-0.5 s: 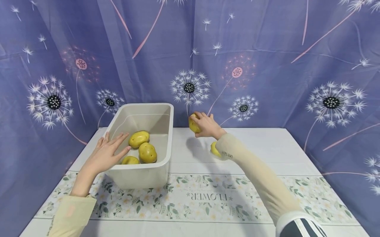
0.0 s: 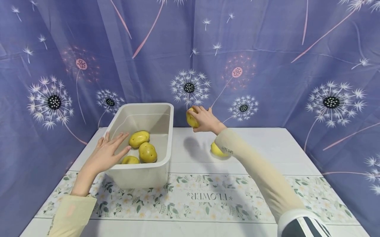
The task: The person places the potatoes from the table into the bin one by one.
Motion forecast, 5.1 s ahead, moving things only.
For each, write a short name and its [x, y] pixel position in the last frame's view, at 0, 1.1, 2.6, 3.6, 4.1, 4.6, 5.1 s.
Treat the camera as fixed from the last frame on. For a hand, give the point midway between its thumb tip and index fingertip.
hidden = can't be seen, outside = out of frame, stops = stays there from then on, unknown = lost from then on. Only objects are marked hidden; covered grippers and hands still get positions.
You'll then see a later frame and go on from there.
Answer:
yellow potato: [193, 117] [183, 109] [163, 109] [157, 110] [148, 140] stops
right hand: [192, 121] [182, 112] [162, 112] [157, 113] [156, 112] [162, 113] [166, 113]

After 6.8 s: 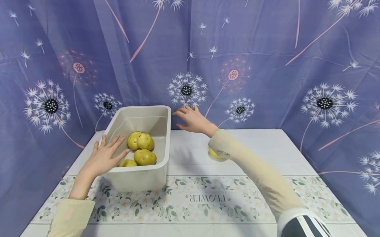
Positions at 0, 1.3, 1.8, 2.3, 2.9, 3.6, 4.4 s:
right hand: [177, 119] [197, 130] [202, 134] [206, 137] [210, 141] [213, 145] [214, 149]

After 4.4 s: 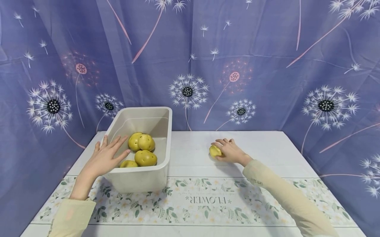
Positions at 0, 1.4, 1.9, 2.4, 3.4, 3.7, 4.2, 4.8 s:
yellow potato: [217, 151] [217, 152] [217, 150] [215, 145] [209, 137] [208, 136] [206, 133] [201, 129]
right hand: [215, 150] [215, 152] [216, 150] [214, 145] [208, 138] [207, 136] [204, 134] [199, 130]

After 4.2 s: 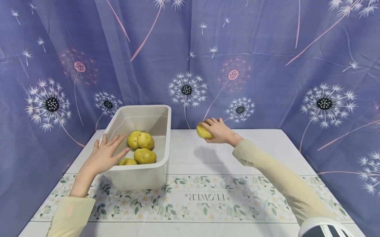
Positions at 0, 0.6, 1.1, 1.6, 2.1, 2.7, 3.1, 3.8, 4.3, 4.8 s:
yellow potato: [205, 131] [200, 127] [195, 125] [189, 123] [181, 119] [170, 117] [166, 115] [157, 115] [154, 116] [151, 118]
right hand: [203, 132] [198, 128] [194, 126] [188, 124] [180, 120] [169, 119] [165, 118] [156, 117] [153, 119] [151, 121]

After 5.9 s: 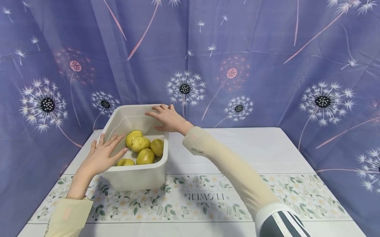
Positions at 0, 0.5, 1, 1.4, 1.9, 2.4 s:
right hand: [152, 121] [159, 123] [169, 126] [175, 129] [183, 133] [188, 138]

